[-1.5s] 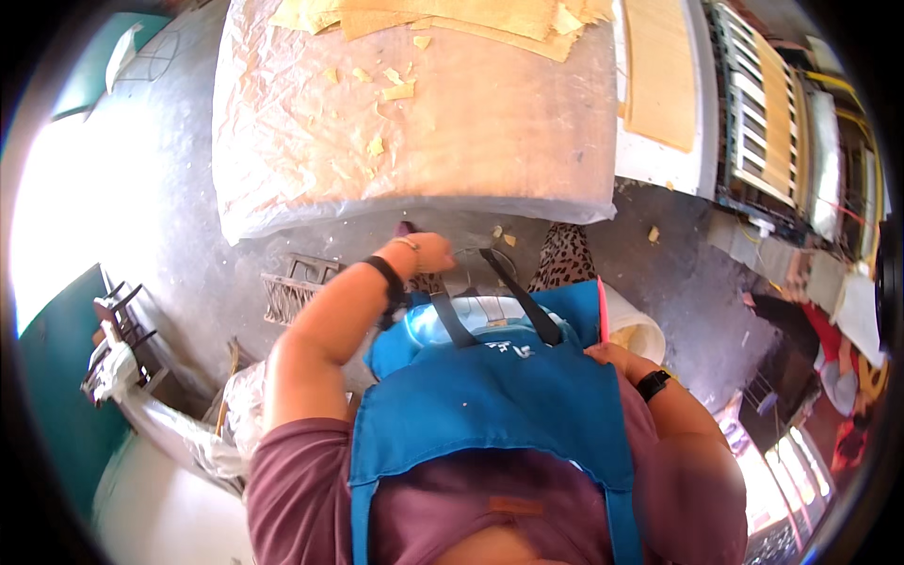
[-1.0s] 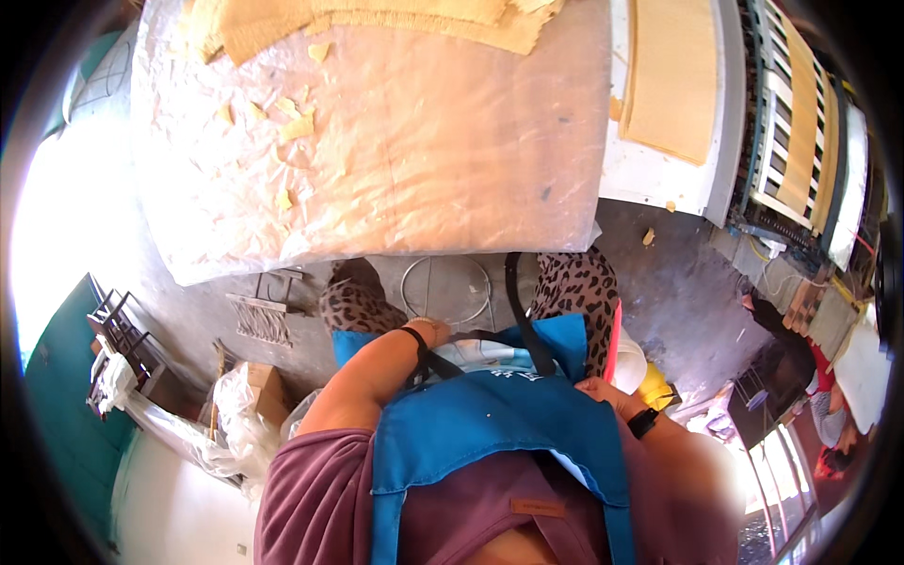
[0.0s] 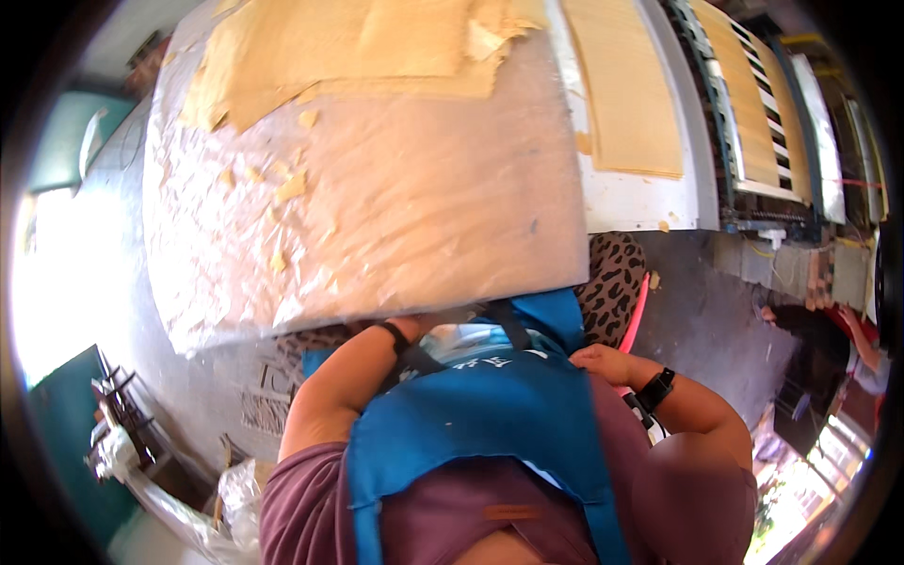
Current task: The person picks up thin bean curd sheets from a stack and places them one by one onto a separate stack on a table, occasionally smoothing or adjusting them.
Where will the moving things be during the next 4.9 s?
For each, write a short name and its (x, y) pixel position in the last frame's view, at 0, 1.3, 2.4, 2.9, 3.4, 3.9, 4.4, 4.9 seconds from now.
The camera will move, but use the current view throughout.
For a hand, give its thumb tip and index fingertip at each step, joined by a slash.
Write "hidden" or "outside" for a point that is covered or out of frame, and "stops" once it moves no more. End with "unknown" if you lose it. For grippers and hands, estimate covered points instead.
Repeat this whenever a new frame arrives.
pink rubber gloves: (636, 314) (618, 314) (268, 370) (282, 364) stops
small woven folding stool: (267, 403) (274, 402) (301, 386) (301, 386) hidden hidden hidden hidden
pile of torn bean curd sheets: (353, 49) (353, 49) (353, 49) (353, 49) (363, 35) (372, 9) (346, 21) (346, 21)
left hand: (453, 327)/(454, 323) (296, 380)/(302, 380) (242, 400)/(236, 395) (173, 339)/(161, 332) (379, 114)/(386, 97) (425, 66)/(428, 48) (477, 127)/(481, 122) (471, 124)/(477, 120)
right hand: (570, 360)/(568, 372) (547, 311)/(555, 312) (473, 291)/(460, 275) (489, 193)/(480, 185) (451, 100)/(447, 94) (659, 170)/(656, 168) (665, 181)/(659, 182) (673, 174)/(668, 181)

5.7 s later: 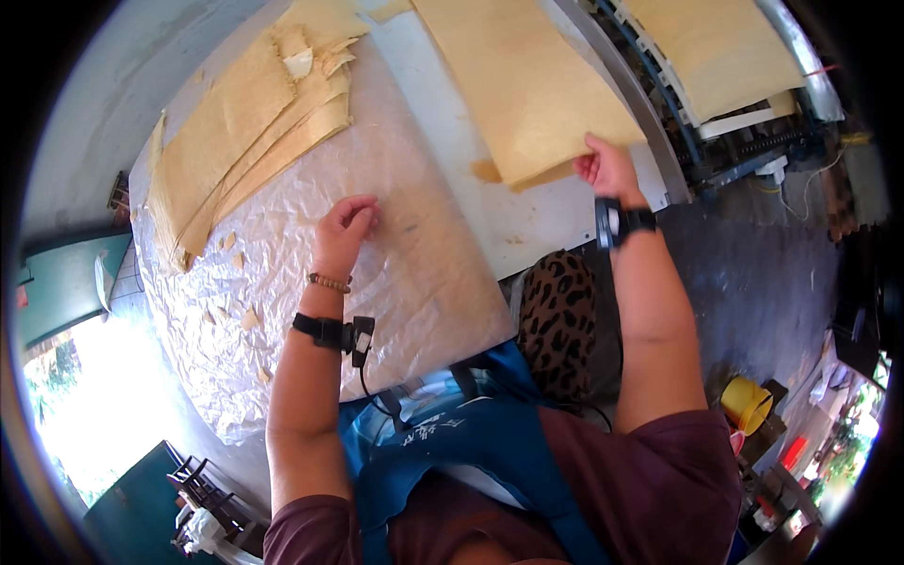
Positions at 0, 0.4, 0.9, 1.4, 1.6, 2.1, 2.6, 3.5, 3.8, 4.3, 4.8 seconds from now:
thin yellow bean curd sheet: (523, 88) (523, 313) (281, 140) (324, 298) (331, 254) (294, 287) (299, 286) (299, 342) (219, 331) (300, 232) (255, 272)
left hand: (366, 208)/(371, 200) (464, 309)/(465, 259) (95, 312)/(97, 279) (241, 370)/(245, 364) (223, 364)/(239, 355) (270, 332)/(258, 324) (429, 279)/(414, 256) (219, 352)/(209, 331) unknown
right hand: (587, 135)/(582, 141) (637, 335)/(613, 312) (613, 215)/(640, 194) (441, 224)/(446, 207) (481, 254)/(491, 235) (455, 251)/(465, 239) (459, 247)/(456, 246) (334, 368)/(313, 354) (414, 263)/(370, 293) (382, 324)/(394, 316) (361, 314)/(375, 317)

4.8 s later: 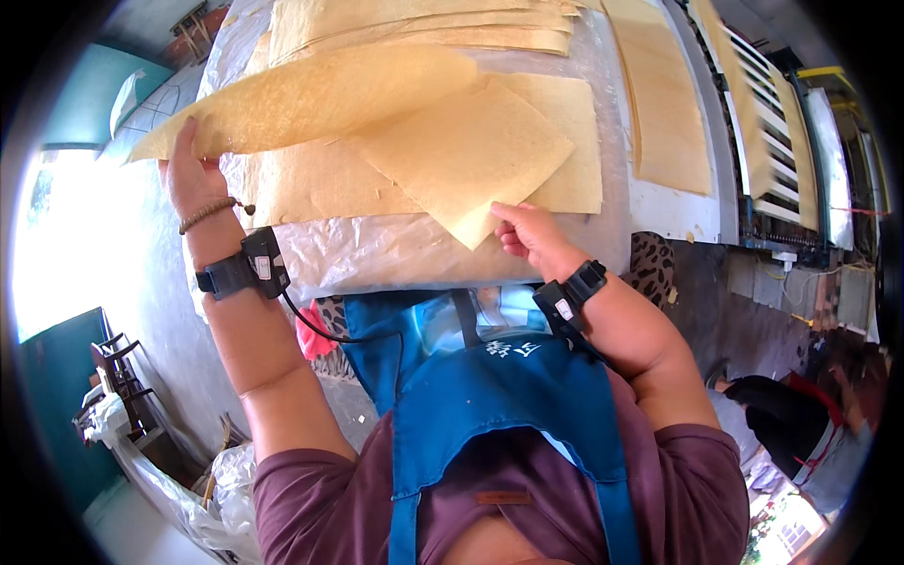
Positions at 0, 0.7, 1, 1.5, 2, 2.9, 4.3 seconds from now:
thin yellow bean curd sheet: (388, 113) (421, 146) (433, 149) (433, 149) (433, 149) (433, 149) hidden
thin yellow bean curd sheet: hidden (667, 121) (667, 121) (656, 122) (694, 175) (404, 44) (425, 149)
left hand: (189, 121)/(184, 119) (236, 218)/(236, 218) (253, 215)/(238, 214) (406, 122)/(401, 111) (658, 179)/(682, 132) (427, 132)/(427, 115) (315, 225)/(326, 237)
right hand: (495, 202)/(497, 214) (600, 163)/(599, 164) (681, 199)/(668, 207) (667, 168)/(657, 175) (741, 251)/(730, 231) (241, 211)/(236, 152) (676, 193)/(666, 195)

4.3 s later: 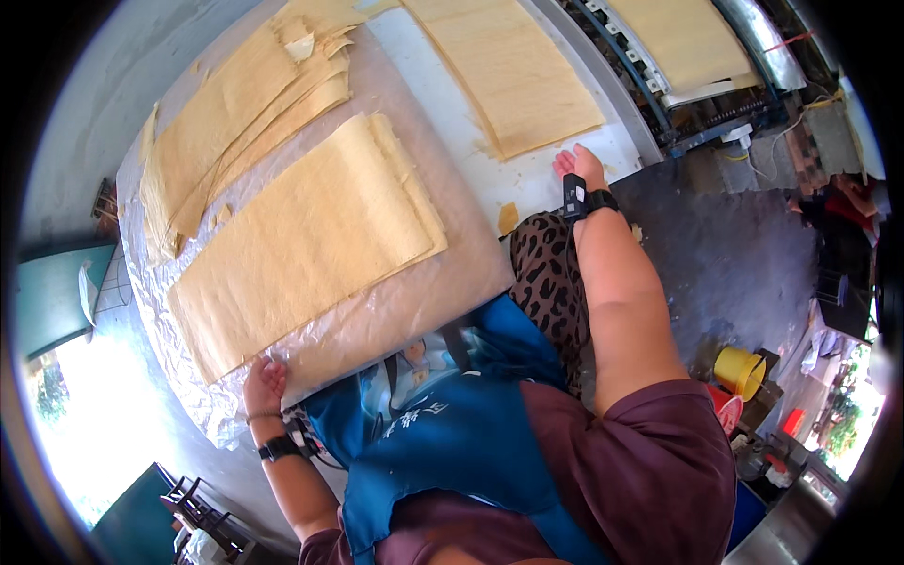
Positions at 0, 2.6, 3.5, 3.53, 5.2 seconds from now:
thin yellow bean curd sheet: hidden (273, 230) (292, 260) (292, 260) (189, 284)
left hand: (253, 354)/(268, 357) (255, 332)/(254, 313) (229, 288)/(203, 279) (255, 284)/(230, 271) unknown

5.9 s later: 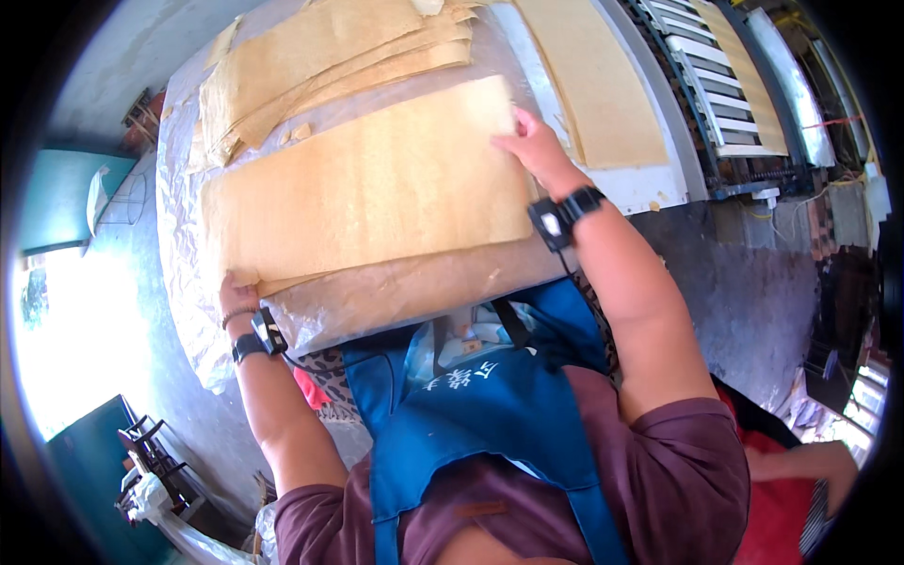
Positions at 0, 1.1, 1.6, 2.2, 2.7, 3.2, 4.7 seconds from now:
thin yellow bean curd sheet: hidden (586, 100) (647, 139) (365, 124) (357, 197) stops
left hand: (225, 271)/(231, 267) (303, 219)/(297, 209) (668, 151)/(664, 138) (175, 218)/(185, 207) (231, 280)/(235, 286) (242, 303)/(238, 298) (341, 233)/(340, 226)
right hand: (495, 137)/(496, 116) (628, 156)/(624, 162) (717, 203)/(697, 189) (595, 128)/(589, 111) (513, 169)/(528, 142) (639, 170)/(626, 172) (635, 142)/(631, 144)

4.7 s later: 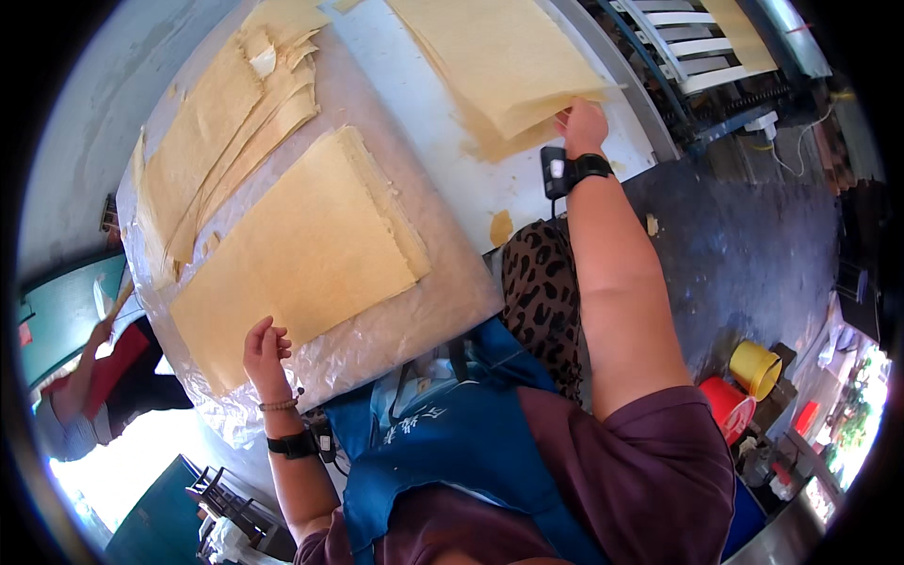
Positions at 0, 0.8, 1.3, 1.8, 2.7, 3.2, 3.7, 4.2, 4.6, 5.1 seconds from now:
thin yellow bean curd sheet: (501, 59) outside (321, 59) (197, 308) (290, 271) (290, 271) (257, 267) (275, 268) (279, 303) (239, 235)
left hand: (269, 328)/(270, 318) (326, 308)/(326, 297) (412, 302)/(379, 250) (236, 391)/(230, 365) (222, 309)/(205, 300) (371, 276)/(360, 255) (252, 276)/(258, 276) (347, 313)/(315, 279) (194, 353)/(178, 328) (94, 342)/(99, 331)
right hand: (572, 103)/(570, 105) outside unknown

